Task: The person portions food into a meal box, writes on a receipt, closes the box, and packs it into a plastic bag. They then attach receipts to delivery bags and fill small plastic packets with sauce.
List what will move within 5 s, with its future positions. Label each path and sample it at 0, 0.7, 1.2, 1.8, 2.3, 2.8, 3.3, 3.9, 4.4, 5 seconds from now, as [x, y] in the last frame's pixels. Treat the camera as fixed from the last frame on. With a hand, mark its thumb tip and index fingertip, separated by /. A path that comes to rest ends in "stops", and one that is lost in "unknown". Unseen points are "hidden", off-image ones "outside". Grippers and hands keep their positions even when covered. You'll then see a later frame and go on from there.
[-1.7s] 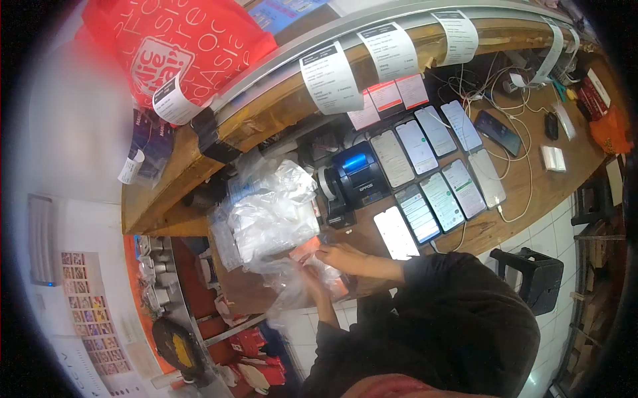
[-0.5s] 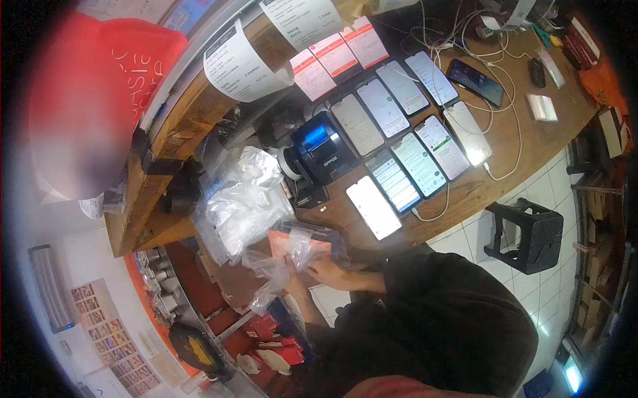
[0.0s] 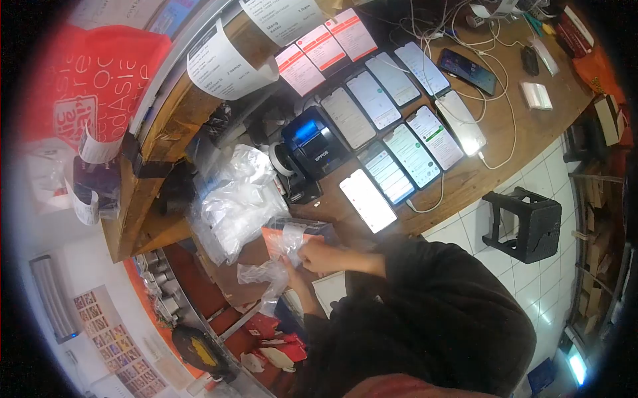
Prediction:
orange meal box in clear plastic bag: [295, 244] [295, 238] [295, 238] [294, 237] [293, 240] [291, 244] [285, 246] [291, 244] [306, 250] [260, 261]
white printed receipt: [224, 66] [224, 66] [224, 66] [224, 66] [224, 66] [224, 66] [224, 66] [224, 66] [224, 66] [272, 182]
left hand: [282, 257]/[283, 248] [281, 252]/[284, 243] [281, 250]/[285, 242] [281, 249]/[284, 241] [283, 251]/[284, 245] [285, 251]/[285, 246] [284, 250]/[285, 245] [295, 253]/[285, 247] [296, 259]/[286, 251] [261, 236]/[240, 225]
right hand: [305, 259]/[310, 260] [288, 253]/[290, 248] [288, 251]/[290, 247] [289, 250]/[291, 245] [287, 248]/[289, 244] [288, 250]/[290, 247] [287, 249]/[289, 247] [289, 246]/[288, 244] [285, 197]/[286, 192] [297, 195]/[304, 177]

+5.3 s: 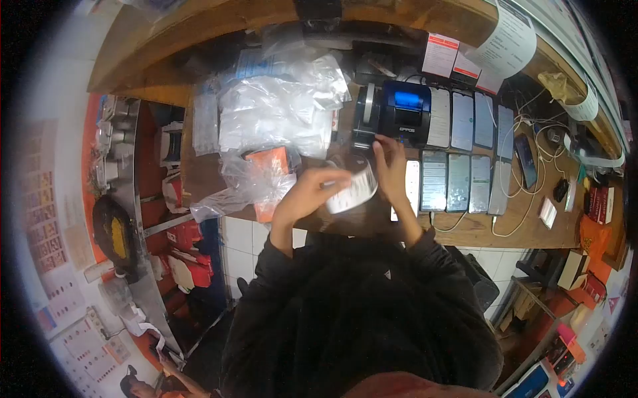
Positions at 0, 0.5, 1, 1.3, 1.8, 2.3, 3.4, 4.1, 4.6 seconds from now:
orange meal box in clear plastic bag: [269, 182] [269, 182] [269, 182] [266, 184] [294, 156] hidden hidden hidden hidden
white printed receipt: [353, 191] [356, 180] [303, 211] [274, 215] [319, 222] hidden hidden hidden hidden
white printed receipt: [508, 42] [508, 42] [508, 42] [508, 42] [508, 42] [508, 42] [497, 81] [517, 41] [517, 41]
white printed receipt: [583, 105] [583, 105] [583, 105] [583, 105] [583, 105] [583, 105] [568, 114] [572, 99] [579, 100]
left hand: [342, 178]/[345, 172] [361, 164]/[363, 163] [290, 202]/[293, 202] [263, 214]/[253, 210] [270, 216]/[275, 203] [465, 103]/[466, 79] [470, 113]/[464, 105] outside outside
right hand: [379, 143]/[379, 138] [354, 196]/[350, 199] [322, 225]/[319, 205] [287, 205]/[296, 181] [353, 201]/[365, 148] unknown

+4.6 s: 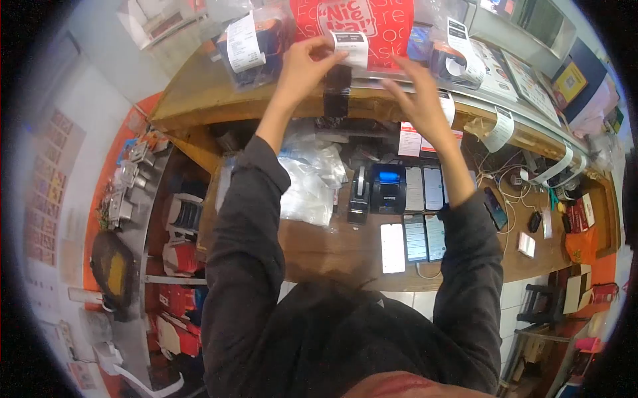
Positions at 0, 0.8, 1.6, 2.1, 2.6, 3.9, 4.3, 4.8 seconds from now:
red delivery bag: [354, 25] [354, 25] [346, 3] [351, 13] hidden [343, 11] [343, 11] outside
white receipt with black header: [350, 49] [326, 28] [350, 29] [355, 35] hidden [336, 43] [349, 29] [356, 26]
left hand: [343, 55]/[336, 54] [317, 30]/[316, 27] [328, 22]/outside [323, 27]/[312, 9] [312, 146]/[314, 130] [324, 39]/[313, 39] [351, 41]/[347, 27] [352, 32]/[349, 20]
right hand: [396, 78]/[396, 66] [360, 29]/[344, 24] [362, 26]/[397, 3] [363, 24]/[398, 3] [375, 184]/[375, 183] [331, 50]/[362, 30] [356, 21]/[387, 1] [369, 29]/[373, 24]

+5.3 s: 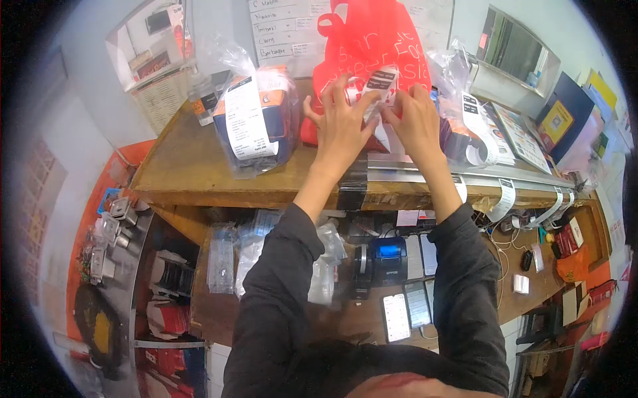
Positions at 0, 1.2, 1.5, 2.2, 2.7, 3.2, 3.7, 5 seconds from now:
white receipt with black header: [381, 101] [343, 137] hidden hidden hidden hidden hidden hidden
square steel pan lid: hidden hidden [98, 262] [98, 262] [94, 256] [112, 212] [101, 213] [101, 213]
left hand: [376, 121]/[376, 97] [290, 320]/[293, 312] [190, 366]/[191, 361] [114, 355]/[114, 352] [97, 330]/[98, 329] [88, 289]/[90, 288] [90, 275]/[91, 273] [90, 268]/[88, 270]
right hand: [386, 111]/[399, 100] [338, 240]/[346, 225] [247, 307]/[249, 307] [110, 279]/[109, 278] [95, 253]/[93, 250] [116, 212]/[113, 207] [100, 226]/[99, 227] [87, 264]/[89, 263]

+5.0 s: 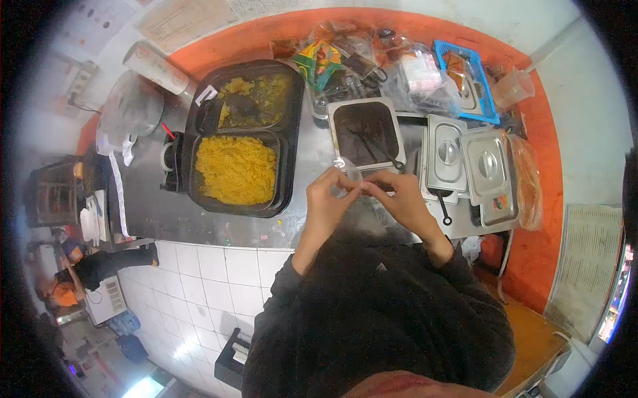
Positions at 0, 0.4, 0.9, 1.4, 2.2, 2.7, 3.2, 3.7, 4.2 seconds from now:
small clear plastic sauce packet: [349, 173] [361, 197] [366, 167] [333, 182] [307, 171] [320, 147] [350, 133] [359, 142] [360, 144]
black sauce ladle: [374, 144] [374, 144] [374, 144] [371, 140] [377, 149] [385, 141] [398, 141] [400, 144] [393, 142]
left hand: [356, 186]/[350, 185] [366, 198]/[359, 199] [367, 188]/[359, 190] [350, 192]/[335, 157] [314, 179]/[310, 158] [339, 163]/[317, 129] [363, 142]/[345, 116] [371, 143]/[353, 118] [370, 142]/[352, 122]
right hand: [364, 190]/[367, 182] [367, 196]/[367, 192] [382, 187]/[372, 169] [377, 152]/[379, 144] [395, 152]/[389, 149] [410, 149]/[405, 147] [420, 159]/[415, 152] [417, 158]/[413, 150] [417, 162]/[411, 148]

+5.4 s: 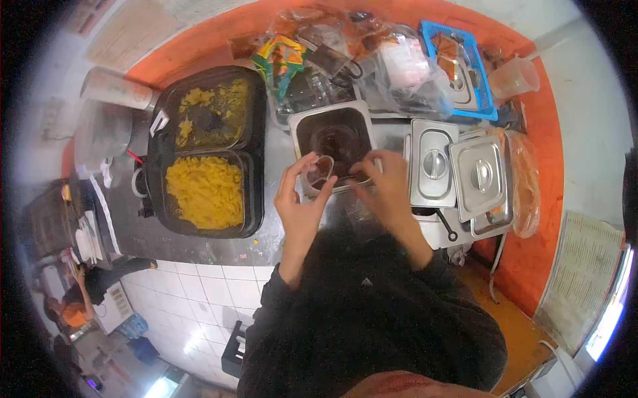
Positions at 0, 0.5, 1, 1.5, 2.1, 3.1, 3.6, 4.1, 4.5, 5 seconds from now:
small clear plastic sauce packet: [319, 173] [343, 180] [356, 176] [375, 168] [265, 157] [256, 218] [265, 249] [276, 194] [256, 148] hidden
clear packet of dark red sauce: hidden hidden hidden hidden [366, 33] [370, 3] [352, 103] [353, 137] [347, 231] [359, 241]
left hand: [331, 180]/[314, 157] [329, 184]/[322, 172] [346, 178]/[340, 172] [363, 189]/[362, 180] [268, 179]/[252, 181] [249, 234]/[239, 241] [255, 252]/[250, 260] [261, 192]/[260, 203] [260, 150]/[258, 158] [303, 205]/[303, 190]
right hand: [356, 181]/[360, 168] [364, 178]/[365, 166] [370, 180]/[373, 171] [386, 192]/[384, 178] [376, 14]/[384, 13] [421, 34]/[431, 46] [399, 110]/[409, 122] [401, 154]/[412, 159] [363, 236]/[368, 228] [363, 310]/[372, 304]

